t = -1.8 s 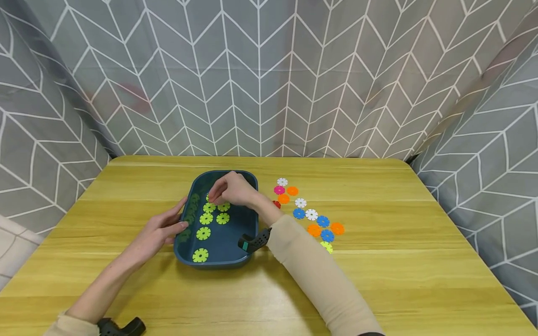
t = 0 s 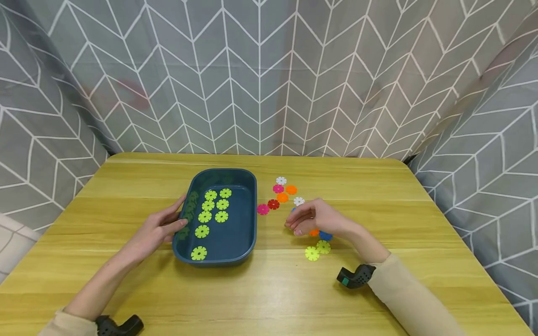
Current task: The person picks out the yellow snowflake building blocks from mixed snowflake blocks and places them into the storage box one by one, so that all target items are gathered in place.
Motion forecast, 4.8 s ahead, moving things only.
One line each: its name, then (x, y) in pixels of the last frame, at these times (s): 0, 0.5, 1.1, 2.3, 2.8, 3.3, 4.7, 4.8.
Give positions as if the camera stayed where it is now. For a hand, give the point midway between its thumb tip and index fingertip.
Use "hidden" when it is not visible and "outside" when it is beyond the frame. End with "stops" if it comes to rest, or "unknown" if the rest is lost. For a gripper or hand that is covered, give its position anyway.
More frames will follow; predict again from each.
yellow snowflake block: (312, 253) (312, 253) (306, 248) (303, 240) (301, 238) (294, 224) (261, 201) (255, 202)
right hand: (288, 231) (304, 251) (305, 250) (298, 244) (295, 242) (290, 224) (258, 201) (253, 200)

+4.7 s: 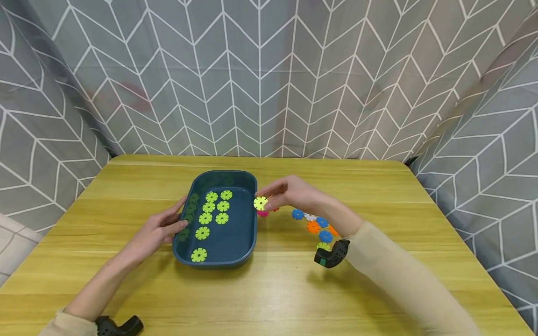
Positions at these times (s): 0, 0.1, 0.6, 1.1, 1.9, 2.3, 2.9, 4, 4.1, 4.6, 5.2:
yellow snowflake block: (261, 203) (255, 204) (236, 202) (221, 194) (210, 198) (210, 205) (214, 221) (218, 231) stops
right hand: (258, 202) (253, 202) (233, 199) (218, 191) (207, 195) (205, 199) (202, 211) (204, 217) (203, 217) (200, 214) (226, 202)

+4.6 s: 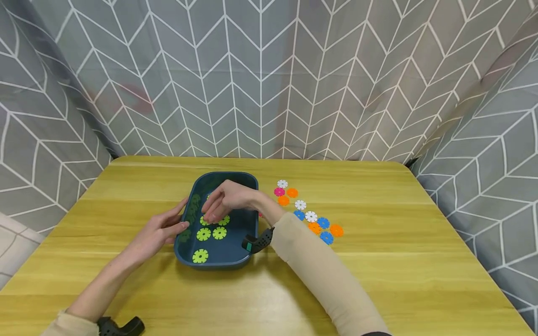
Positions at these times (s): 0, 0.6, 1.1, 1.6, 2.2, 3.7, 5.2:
right hand: (202, 214) (227, 203) (255, 211) (288, 231) (319, 244) (320, 244) (320, 250)

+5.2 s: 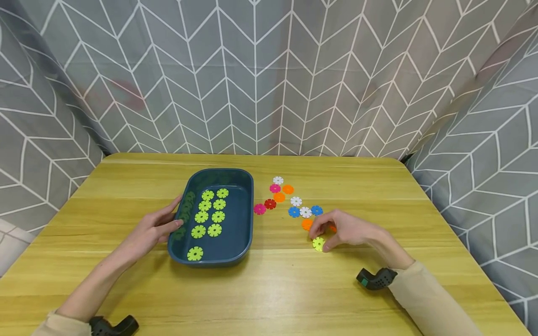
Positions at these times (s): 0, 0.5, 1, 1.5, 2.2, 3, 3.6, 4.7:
yellow snowflake block: (319, 244) (316, 236) (312, 234) (298, 225) (256, 210) (217, 216) (200, 217) (208, 239)
right hand: (316, 247) (313, 240) (309, 235) (295, 222) (254, 206) (212, 211) (194, 213) (194, 234)

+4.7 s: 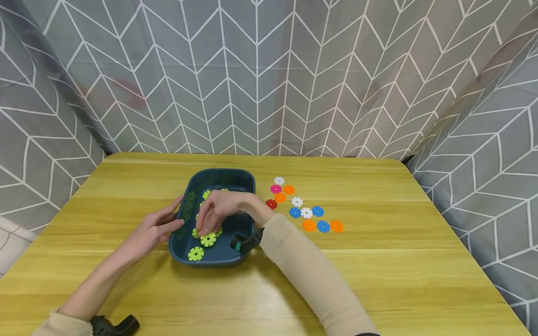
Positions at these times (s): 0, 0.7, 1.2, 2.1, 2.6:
yellow snowflake block: (208, 239) (211, 245) (212, 250) stops
right hand: (195, 234) (198, 241) (198, 240) (195, 208) (220, 203)

